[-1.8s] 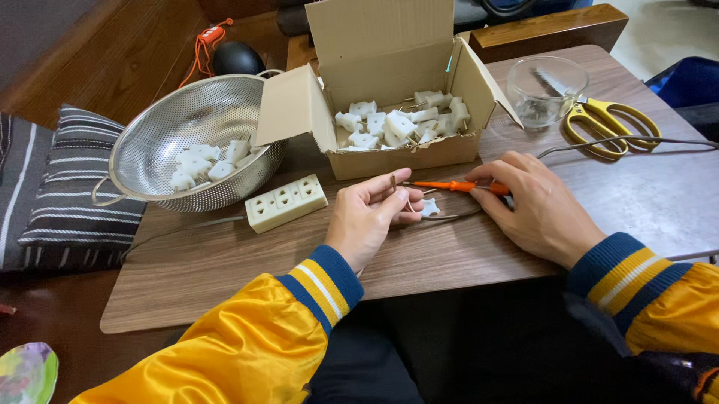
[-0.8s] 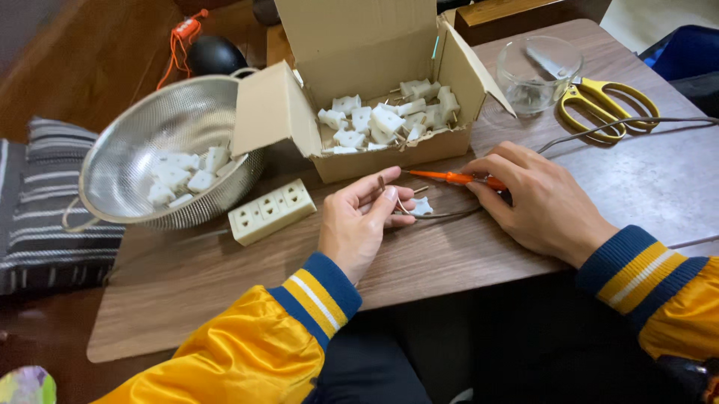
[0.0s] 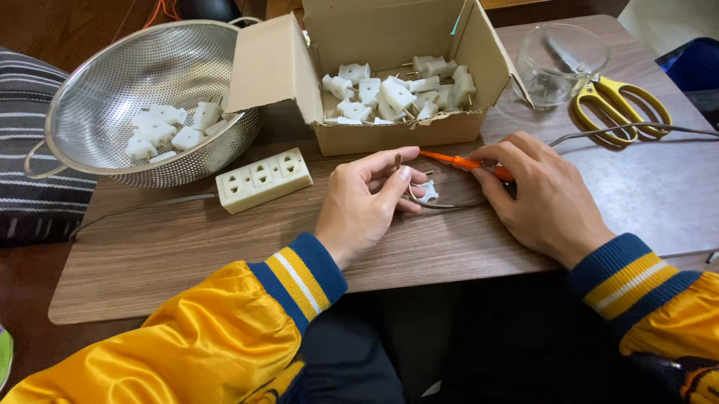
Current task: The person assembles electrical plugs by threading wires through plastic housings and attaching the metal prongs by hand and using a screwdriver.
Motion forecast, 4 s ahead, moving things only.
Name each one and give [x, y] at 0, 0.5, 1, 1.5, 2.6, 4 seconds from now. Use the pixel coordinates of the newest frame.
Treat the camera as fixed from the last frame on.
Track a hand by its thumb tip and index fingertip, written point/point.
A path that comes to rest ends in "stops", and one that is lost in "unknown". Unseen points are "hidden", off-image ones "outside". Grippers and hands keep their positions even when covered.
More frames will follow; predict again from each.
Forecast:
orange screwdriver: [465, 164] [465, 163] [465, 162] [465, 158] [474, 152] [479, 152]
grey electrical cable: [561, 139] [565, 141] [567, 136] [570, 129] [578, 123] [576, 123]
metal plug prong: [398, 162] [394, 159] [396, 158] [393, 159] [397, 143] [400, 143]
left hand: [409, 172]/[420, 153] [408, 167]/[413, 145] [407, 167]/[414, 146] [407, 164]/[413, 144] [411, 153]/[409, 141] [408, 154]/[409, 140]
right hand: [479, 172]/[474, 158] [478, 171]/[475, 160] [479, 172]/[475, 159] [481, 170]/[474, 154] [495, 136]/[485, 154] [497, 133]/[487, 156]

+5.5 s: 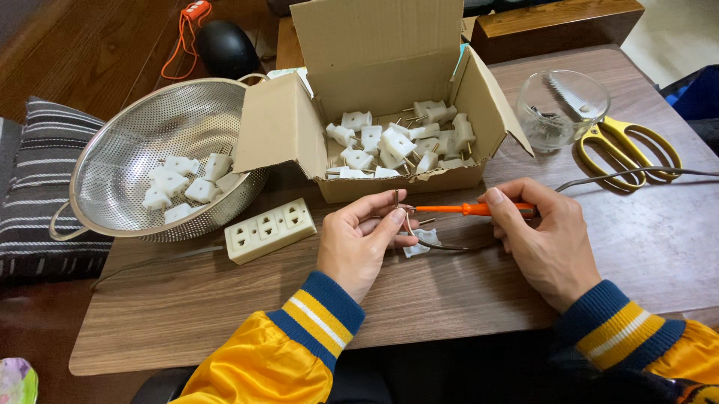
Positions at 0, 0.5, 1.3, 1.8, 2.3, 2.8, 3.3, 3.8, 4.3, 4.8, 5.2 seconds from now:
orange screwdriver: [473, 209] [473, 209] [473, 209] [473, 209] [473, 208] [472, 210] [474, 214] [469, 220] [467, 223] [470, 224] [465, 230]
grey electrical cable: [567, 184] [567, 184] [568, 184] [568, 185] [569, 185] [569, 185] [571, 196] [590, 215] [584, 218] [594, 228] [593, 232]
left hand: [405, 213]/[405, 195] [404, 212]/[406, 195] [404, 212]/[406, 195] [405, 213]/[406, 196] [405, 213]/[407, 196] [406, 212]/[409, 200] [405, 220]/[406, 204] [398, 226]/[397, 213] [394, 225]/[394, 212] stops
right hand: [490, 191]/[482, 209] [491, 192]/[485, 210] [490, 192]/[484, 211] [488, 194]/[483, 209] [490, 197]/[486, 206] [487, 193]/[485, 210] [491, 201]/[487, 211] [484, 209]/[487, 220] [480, 214]/[480, 222] [489, 206]/[488, 230] [477, 221]/[481, 229]

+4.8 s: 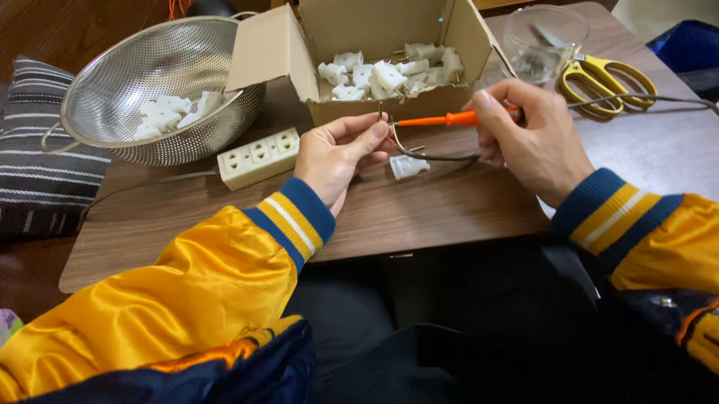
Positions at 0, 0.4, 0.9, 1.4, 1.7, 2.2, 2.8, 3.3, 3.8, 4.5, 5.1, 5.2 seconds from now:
orange screwdriver: [457, 118] [452, 122] [452, 124] [448, 125] [456, 127] [448, 129] [451, 130] [449, 124] stops
grey electrical cable: [574, 105] [573, 110] [579, 113] [580, 116] [592, 118] [570, 118] [571, 122] [568, 117] [569, 118] stops
metal plug prong: [380, 112] [375, 112] [372, 120] [368, 120] [372, 121] [367, 118] stops
left hand: [386, 128]/[385, 118] [381, 128]/[382, 117] [380, 137]/[380, 125] [377, 132]/[375, 119] [382, 136]/[380, 123] [376, 130]/[373, 119] stops
right hand: [475, 95]/[474, 123] [464, 108]/[467, 122] [464, 113]/[465, 123] [458, 125]/[461, 117] [468, 119]/[468, 114] [470, 103]/[461, 126] [475, 96]/[463, 132] [462, 108]/[465, 126] [474, 89]/[459, 117] [491, 83]/[459, 118] [462, 111]/[460, 114] [465, 113]/[460, 110]

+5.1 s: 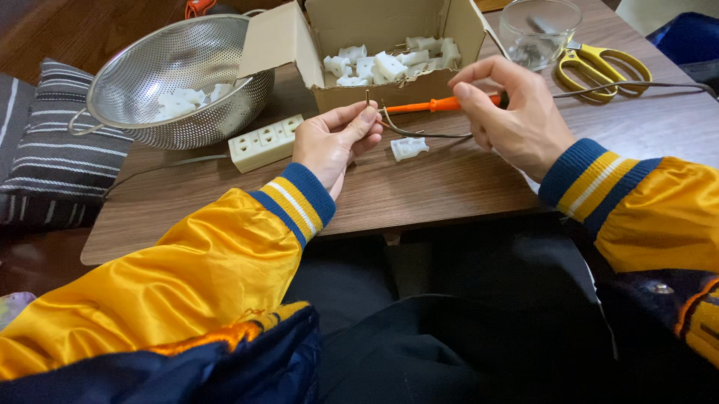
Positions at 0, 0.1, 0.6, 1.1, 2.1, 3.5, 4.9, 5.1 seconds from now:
metal plug prong: [367, 99] [370, 100] [362, 98] [352, 97] [364, 97] [361, 101] stops
left hand: [374, 112]/[375, 105] [375, 114]/[376, 106] [370, 108]/[372, 104] [358, 104]/[362, 104] [372, 110]/[370, 100] stops
right hand: [458, 87]/[456, 91] [461, 89]/[456, 87] [453, 88]/[450, 98] [462, 82]/[456, 91] [464, 78]/[456, 94] [460, 83]/[453, 96] [454, 81]/[452, 98] [445, 98]/[450, 97]

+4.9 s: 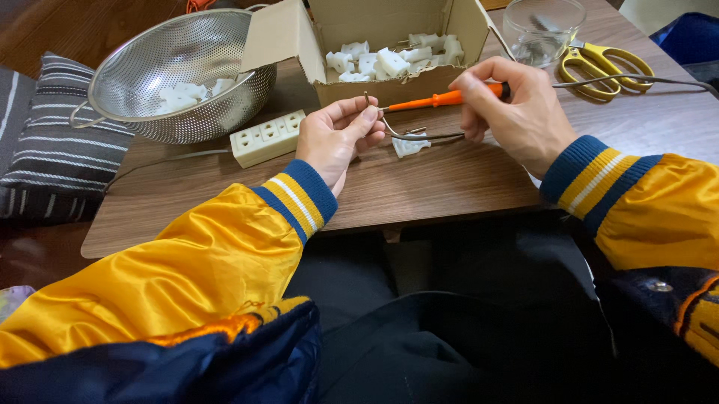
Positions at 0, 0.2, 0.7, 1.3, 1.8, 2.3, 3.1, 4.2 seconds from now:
right hand: [458, 78]/[455, 96] [449, 94]/[453, 95] [454, 98]/[456, 92] [455, 81]/[470, 113] [458, 80]/[474, 123] [450, 101]/[454, 103] [454, 83]/[476, 131] [441, 103]/[450, 113]

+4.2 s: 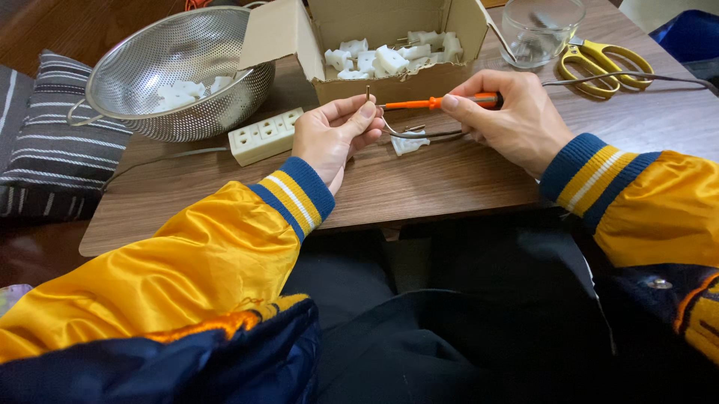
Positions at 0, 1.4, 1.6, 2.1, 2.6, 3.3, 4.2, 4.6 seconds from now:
orange screwdriver: [438, 102] [452, 106] [519, 95] stops
metal plug prong: [368, 93] [351, 90] [347, 89] [356, 90] [366, 93] [370, 93] [373, 93] [395, 109]
metal plug prong: [416, 128] [416, 128] [416, 128] [416, 128] hidden hidden [432, 133] [425, 104]
left hand: [375, 107]/[373, 100] [353, 97]/[353, 92] [355, 96]/[349, 96] [364, 94]/[360, 99] [373, 97]/[369, 103] [377, 100]/[373, 101] [378, 101]/[378, 100] [397, 112]/[409, 102]
right hand: [441, 100]/[449, 110] [466, 105]/[465, 99] [437, 133]/[439, 120] [450, 119]/[457, 116] [423, 154]/[404, 131] [436, 134]/[419, 125] [435, 138]/[438, 131] [439, 95]/[440, 97]

